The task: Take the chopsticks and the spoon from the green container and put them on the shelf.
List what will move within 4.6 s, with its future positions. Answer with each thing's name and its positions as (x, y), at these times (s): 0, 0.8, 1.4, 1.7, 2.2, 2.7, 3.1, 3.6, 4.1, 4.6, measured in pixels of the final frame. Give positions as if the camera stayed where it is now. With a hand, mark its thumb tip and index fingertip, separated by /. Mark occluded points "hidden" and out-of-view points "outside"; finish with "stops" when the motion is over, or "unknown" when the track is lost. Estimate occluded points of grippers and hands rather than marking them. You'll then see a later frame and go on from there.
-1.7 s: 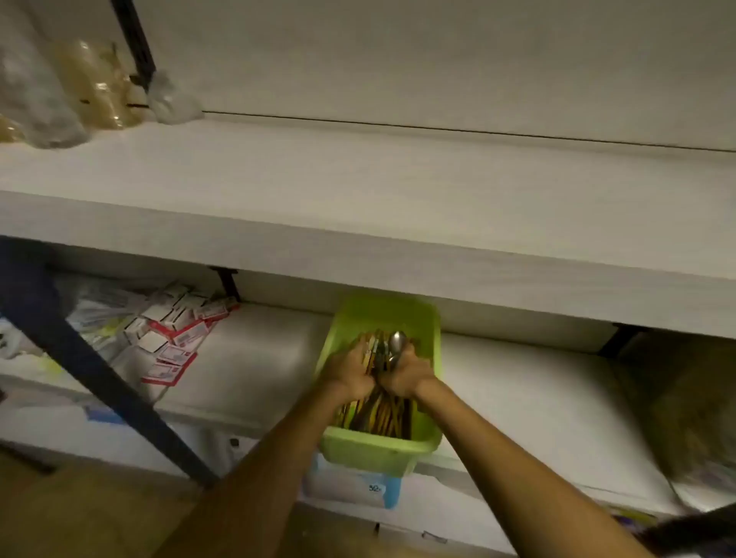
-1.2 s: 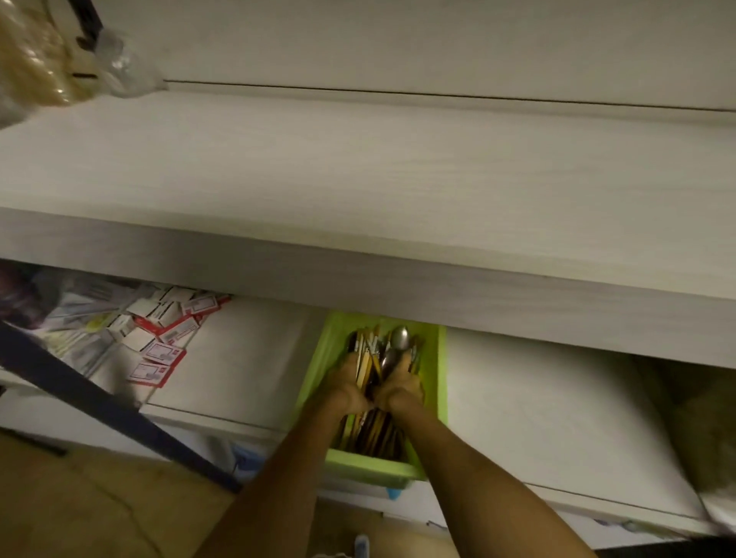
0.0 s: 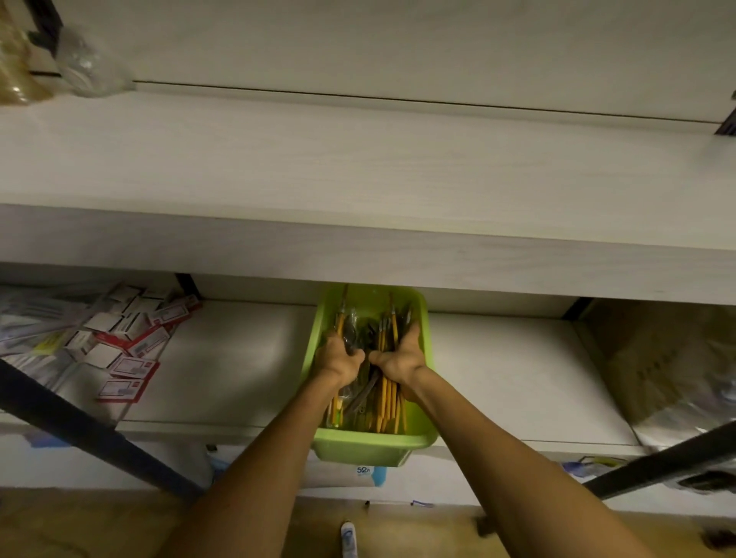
bunch of chopsticks and plastic-wrapped spoons: (343, 366) (345, 354) (343, 346) (343, 350) (350, 368) (358, 348) (437, 385) outside outside outside
bunch of wooden chopsticks and metal spoons: (389, 370) (396, 359) (411, 354) (411, 354) (416, 346) (435, 350) (528, 424) outside outside outside
left hand: (358, 349)/(342, 341) (361, 331)/(345, 326) (364, 336)/(349, 321) (363, 343)/(351, 326) (372, 359)/(362, 345) (383, 339)/(374, 327) (468, 386)/(459, 368) outside outside outside
right hand: (367, 355)/(410, 321) (376, 350)/(415, 312) (397, 339)/(418, 309) (401, 345)/(427, 315) (406, 329)/(429, 303) (419, 330)/(432, 304) (509, 400)/(527, 366) outside outside outside

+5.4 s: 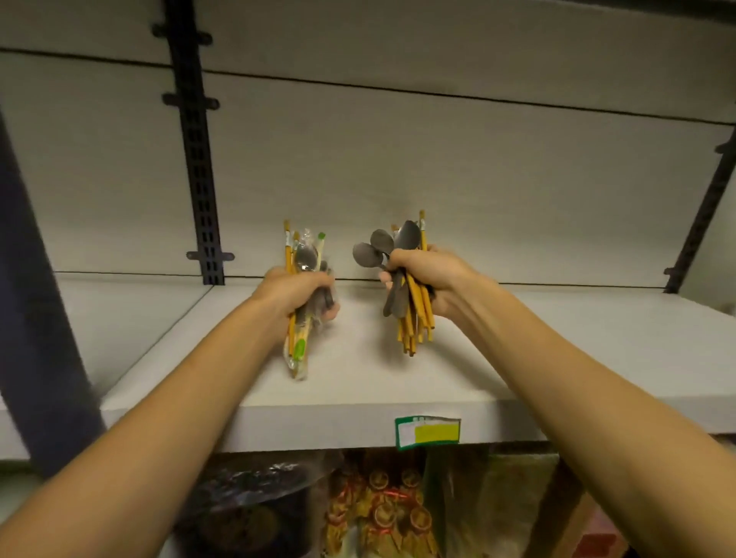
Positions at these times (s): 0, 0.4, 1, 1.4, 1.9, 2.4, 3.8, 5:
bunch of chopsticks and plastic-wrapped spoons: (302, 299) (303, 310) (316, 310) (325, 302) (496, 307) (564, 310) (564, 309) (552, 290)
bunch of wooden chopsticks and metal spoons: (408, 285) (400, 306) (405, 315) (420, 306) (613, 317) (675, 319) (668, 312) (660, 274)
pair of wooden chopsticks: hidden hidden hidden hidden hidden hidden (639, 320) (622, 324)
left hand: (334, 288)/(330, 286) (335, 297)/(327, 298) (352, 308)/(345, 298) (355, 296)/(351, 283) (527, 311)/(520, 304) (592, 316)/(578, 302) (594, 304)/(573, 300) (579, 286)/(569, 280)
right hand: (390, 270)/(390, 258) (382, 296)/(378, 283) (375, 304)/(376, 298) (395, 296)/(397, 285) (592, 309)/(593, 295) (653, 317)/(647, 307) (649, 300)/(646, 285) (636, 250)/(646, 248)

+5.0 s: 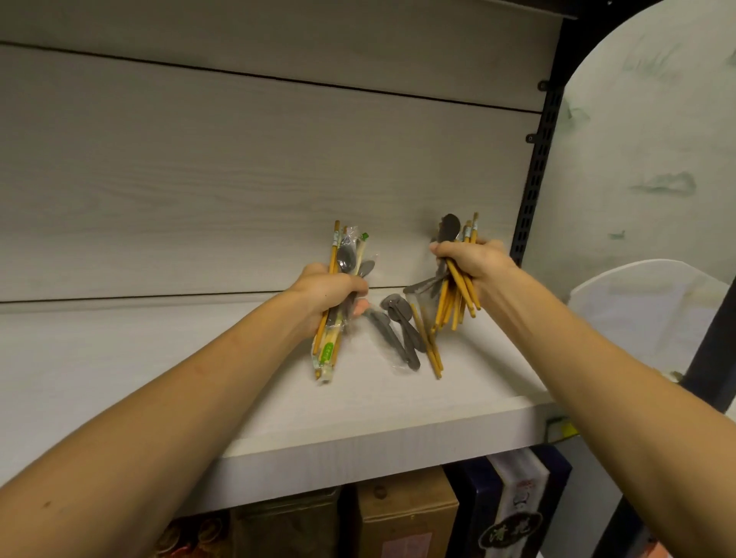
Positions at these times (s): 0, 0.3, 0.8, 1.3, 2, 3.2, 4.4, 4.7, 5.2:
bunch of chopsticks and plastic-wrapped spoons: (339, 299) (244, 298) outside outside outside outside outside stops
bunch of wooden chopsticks and metal spoons: (457, 274) (364, 280) (132, 336) (34, 370) (32, 360) (20, 329) (111, 312) (92, 318) (69, 322)
left hand: (367, 293)/(360, 286) (285, 283)/(280, 282) (23, 334)/(24, 331) outside outside outside outside outside outside
right hand: (428, 248)/(448, 246) (331, 247)/(354, 243) (84, 312)/(130, 296) outside/(76, 295) (1, 362)/(54, 346) outside/(54, 296) (82, 302)/(92, 297) (74, 325)/(86, 323) (41, 338)/(61, 327)

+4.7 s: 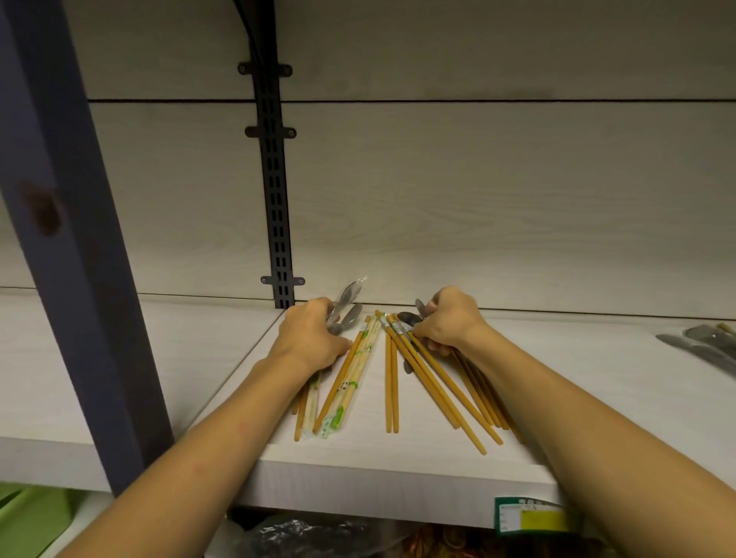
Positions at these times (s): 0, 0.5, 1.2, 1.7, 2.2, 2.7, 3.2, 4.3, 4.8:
bunch of chopsticks and plastic-wrapped spoons: (339, 316) (349, 314) (336, 278) (526, 268) (672, 318) (655, 340) (655, 345) (647, 346) (649, 347)
bunch of wooden chopsticks and metal spoons: (431, 324) (421, 326) (445, 304) (664, 312) outside outside outside stops
left hand: (353, 337)/(335, 309) (360, 335)/(350, 318) (345, 283)/(338, 278) (555, 279)/(539, 274) outside/(731, 308) outside/(717, 326) outside/(695, 315) outside/(699, 327) outside/(711, 341)
right hand: (418, 328)/(424, 327) (399, 337)/(417, 330) (428, 278)/(423, 280) (615, 287)/(614, 284) outside outside outside outside outside

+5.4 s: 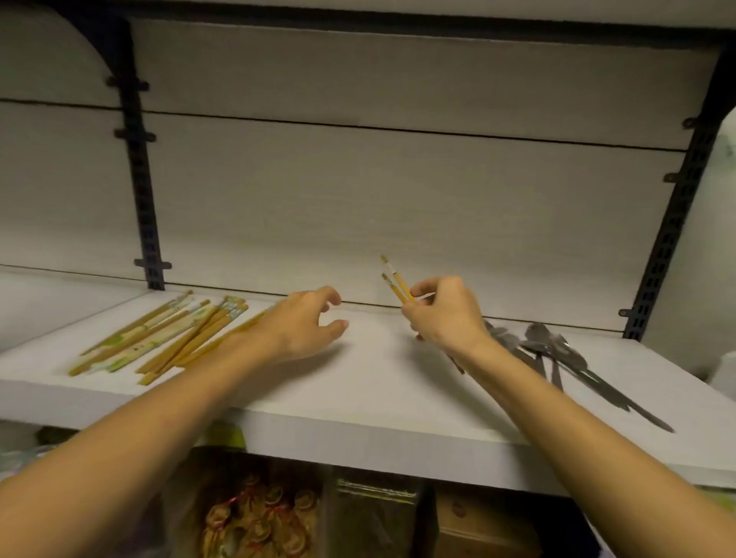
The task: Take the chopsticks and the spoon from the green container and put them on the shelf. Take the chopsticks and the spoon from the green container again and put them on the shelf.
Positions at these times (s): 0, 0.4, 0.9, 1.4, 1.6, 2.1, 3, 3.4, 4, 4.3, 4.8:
pair of wooden chopsticks: (416, 308) (251, 322) (231, 334) (247, 333) stops
left hand: (348, 319)/(341, 298) (137, 333)/(142, 306) (93, 341)/(107, 319) outside outside outside outside outside outside outside outside
right hand: (409, 304)/(406, 304) (229, 308)/(241, 330) (180, 337)/(202, 315) outside outside outside outside outside outside outside outside

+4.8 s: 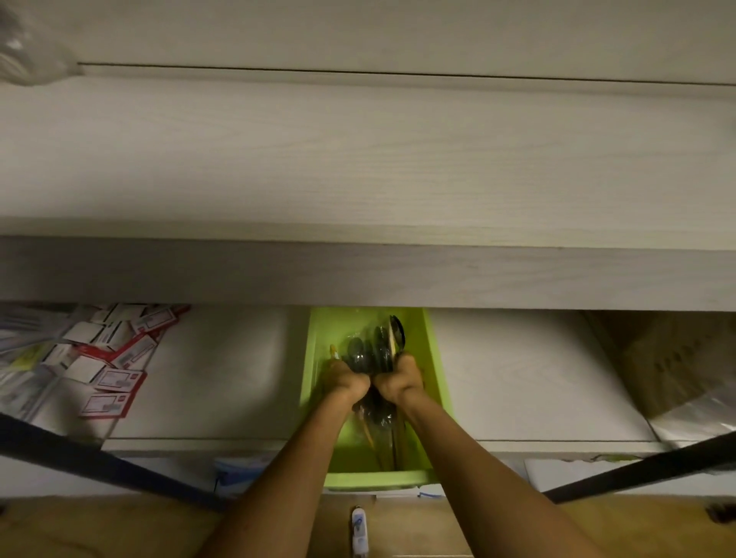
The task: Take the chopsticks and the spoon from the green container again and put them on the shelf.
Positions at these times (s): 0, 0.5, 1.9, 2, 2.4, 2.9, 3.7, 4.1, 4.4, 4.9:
plastic-wrapped spoons with a chopstick: (359, 385) (364, 378) (352, 349) (348, 355) (396, 389) outside outside outside outside outside
small bunch of spoons and mixed chopsticks: (392, 385) (400, 380) (388, 352) (389, 357) (484, 413) outside outside outside outside outside
left hand: (373, 380)/(358, 371) (364, 372)/(356, 371) (369, 327)/(364, 329) (362, 331)/(362, 330) (424, 370)/(421, 372) outside outside outside outside outside
right hand: (372, 378)/(380, 366) (386, 369)/(395, 360) (358, 327)/(379, 312) (370, 326)/(383, 308) (458, 368)/(464, 364) outside outside outside outside outside

